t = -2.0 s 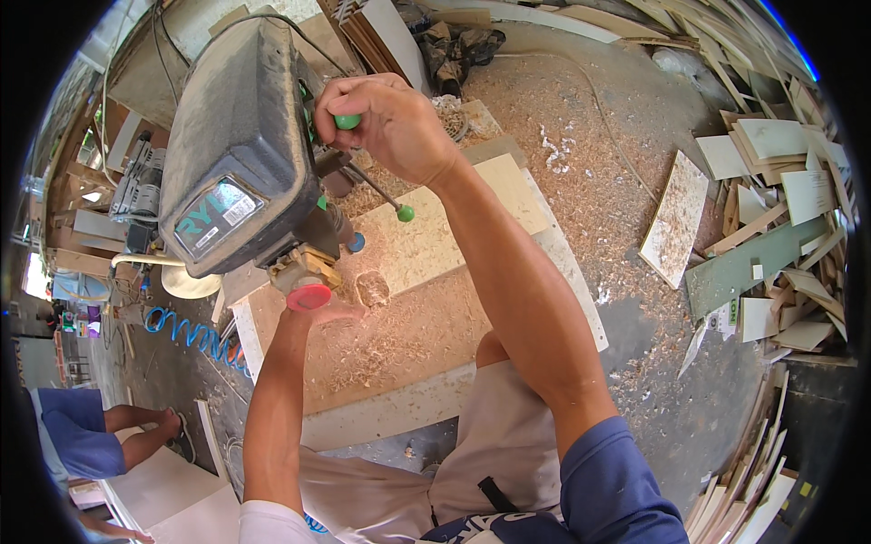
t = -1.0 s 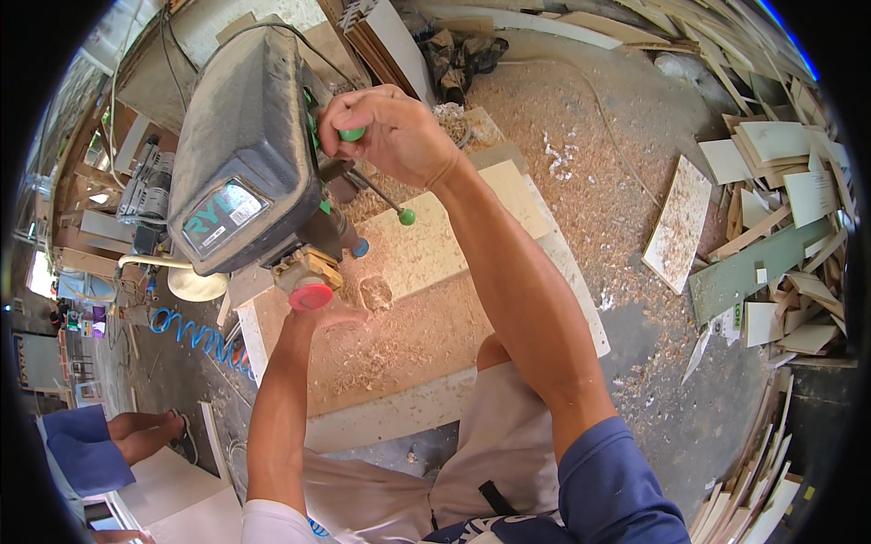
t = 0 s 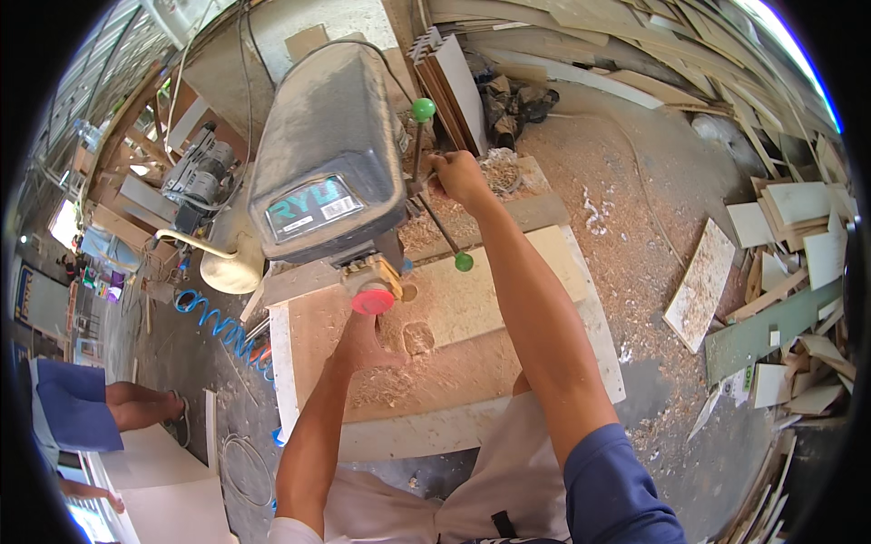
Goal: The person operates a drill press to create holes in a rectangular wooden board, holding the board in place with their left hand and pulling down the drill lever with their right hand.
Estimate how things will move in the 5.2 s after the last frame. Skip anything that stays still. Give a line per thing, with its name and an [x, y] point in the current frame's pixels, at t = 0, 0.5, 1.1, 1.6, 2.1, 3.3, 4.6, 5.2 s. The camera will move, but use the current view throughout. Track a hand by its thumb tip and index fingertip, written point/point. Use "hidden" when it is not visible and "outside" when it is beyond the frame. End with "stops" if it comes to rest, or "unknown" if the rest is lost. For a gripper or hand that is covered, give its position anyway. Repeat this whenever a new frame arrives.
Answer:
drill press feed lever with green knobs: [418, 185] [418, 185] [416, 177] [412, 181] [412, 184] [410, 184] [399, 187] [401, 183]
left hand: [403, 363]/[381, 286] [414, 364]/[384, 305] [427, 373]/[375, 309] [438, 356]/[378, 296] [433, 349]/[379, 292] [412, 356]/[383, 283] [412, 355]/[381, 297] [411, 355]/[382, 297]
right hand: [427, 159]/[427, 175] [432, 158]/[431, 176] [412, 122]/[410, 117] [408, 113]/[406, 106] [403, 111]/[400, 100] [407, 109]/[404, 98] [418, 99]/[403, 114] [424, 106]/[406, 123]

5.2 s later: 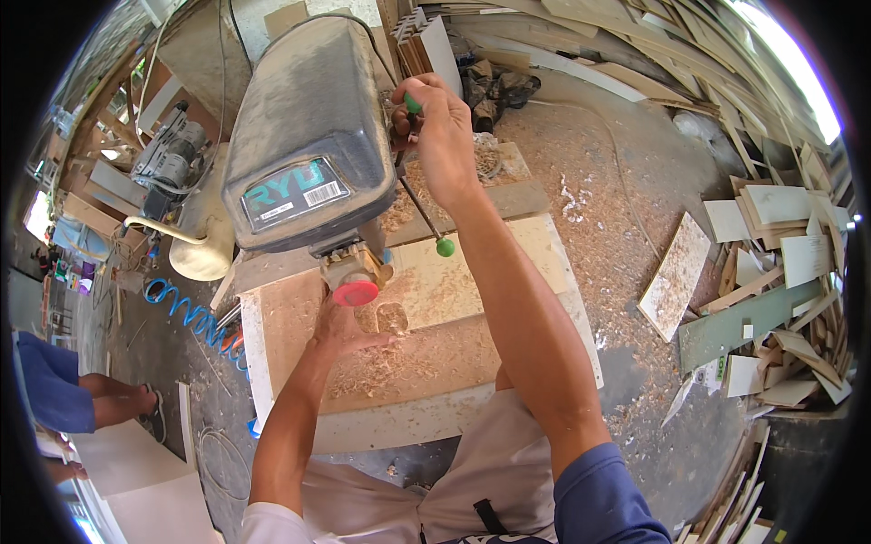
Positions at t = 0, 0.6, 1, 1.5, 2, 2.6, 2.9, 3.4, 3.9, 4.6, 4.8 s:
left hand: [389, 341]/[358, 281] [384, 342]/[354, 276] [384, 346]/[351, 269] stops
right hand: [417, 84]/[396, 101] [414, 89]/[397, 110] [415, 93]/[398, 115] [416, 99]/[396, 119] [416, 103]/[395, 122] [421, 113]/[399, 128] [420, 116]/[398, 128] [420, 121]/[401, 136] [420, 126]/[402, 141] [419, 131]/[404, 148] [420, 126]/[405, 150]

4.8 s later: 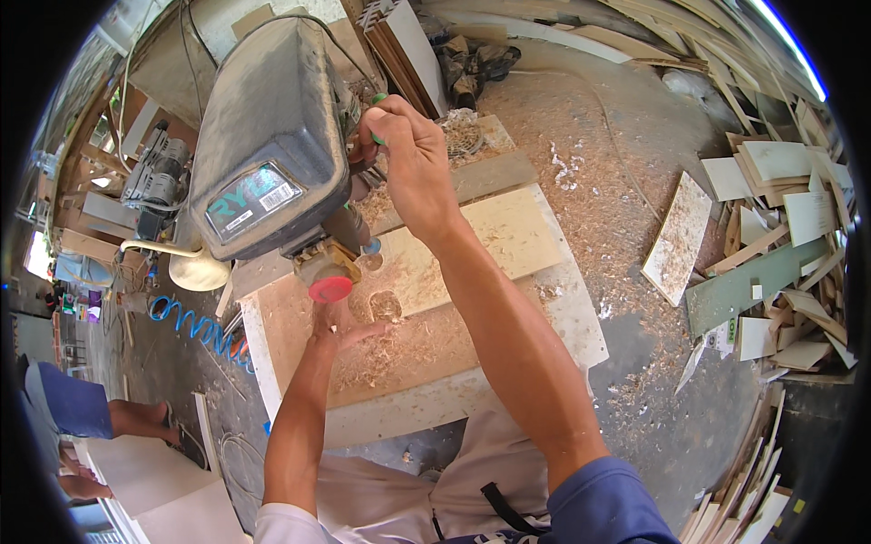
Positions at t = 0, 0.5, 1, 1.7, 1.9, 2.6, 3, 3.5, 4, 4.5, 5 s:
right hand: [378, 113]/[367, 139] [380, 116]/[370, 144] [383, 125]/[370, 150] [387, 133]/[376, 157] [388, 136]/[377, 163] [393, 148]/[382, 174] [395, 156]/[385, 182] [401, 166]/[394, 191] [403, 172]/[396, 197] [406, 180]/[401, 203] [413, 189]/[404, 210]

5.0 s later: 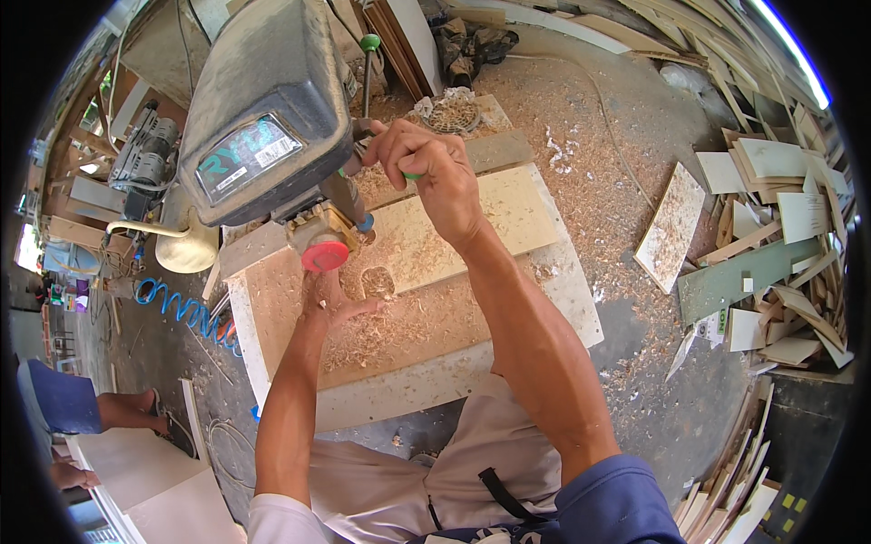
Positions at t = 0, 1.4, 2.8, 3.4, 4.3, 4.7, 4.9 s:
drill press feed lever with green knobs: [376, 133] [377, 132] [374, 127] [372, 115] [371, 117] stops
right hand: [415, 157]/[404, 178] [411, 163]/[411, 192] [389, 136]/[386, 161] [370, 9]/[357, 36] [368, 15]/[357, 46] [376, 32]/[377, 63] [379, 41]/[382, 83]

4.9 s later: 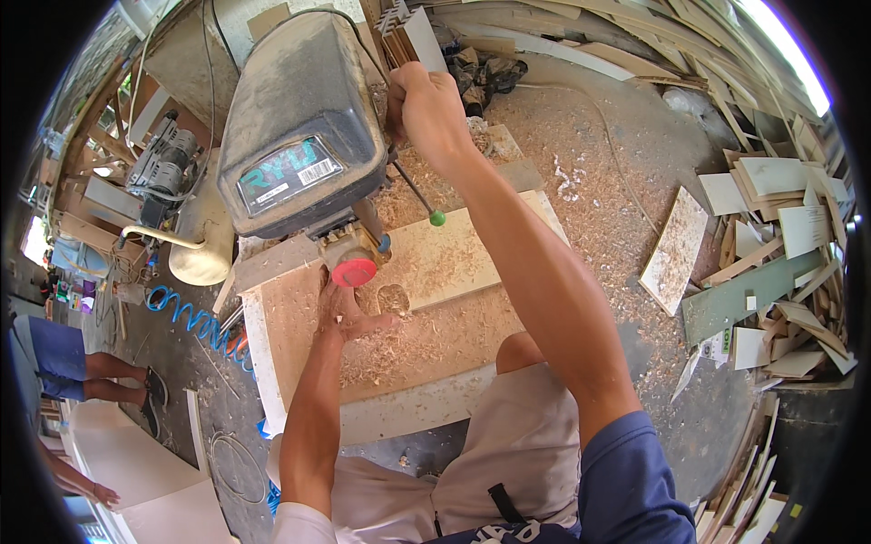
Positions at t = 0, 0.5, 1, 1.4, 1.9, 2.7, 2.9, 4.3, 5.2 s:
drill press feed lever with green knobs: [395, 148] [393, 153] [392, 145] [410, 144] [440, 161] [455, 181] [481, 188] [485, 200] [487, 202]
left hand: [390, 324]/[354, 262] [390, 323]/[351, 262] [394, 323]/[353, 258] [396, 328]/[358, 258] [398, 332]/[361, 253] [399, 332]/[358, 254] [403, 325]/[363, 249] stops
right hand: [404, 72]/[406, 112] [406, 87]/[401, 135] [395, 43]/[384, 73] [404, 37]/[393, 68] [407, 33]/[400, 69] [413, 36]/[409, 69] [432, 34]/[427, 61] [424, 37]/[430, 50] [426, 43]/[435, 50]

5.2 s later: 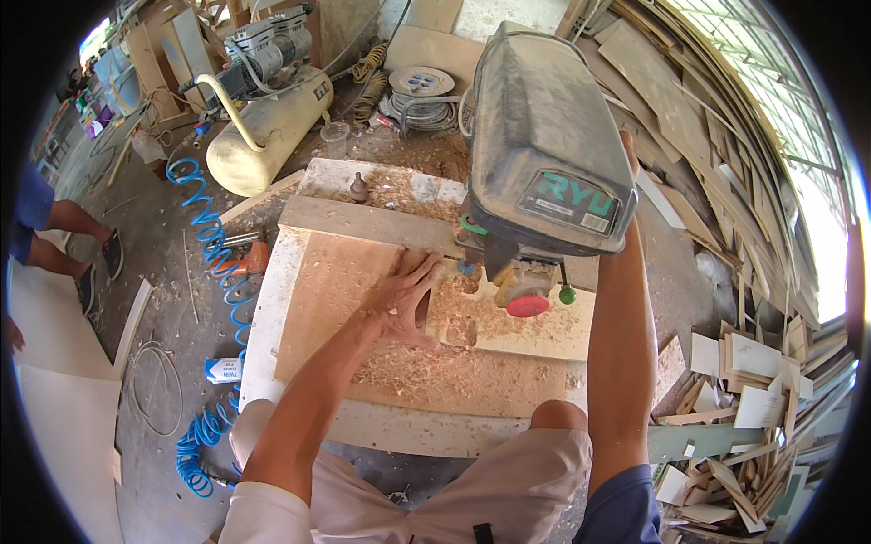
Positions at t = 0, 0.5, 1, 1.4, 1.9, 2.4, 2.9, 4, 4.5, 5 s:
right hand: [603, 134]/[599, 142] [601, 133]/[600, 139] [600, 135]/[602, 141] [599, 136]/[602, 140] [600, 144]/[605, 147] [604, 152]/[609, 150] [621, 160]/[609, 161] [627, 168]/[615, 163] [627, 174]/[618, 173] [616, 181]/[615, 177]

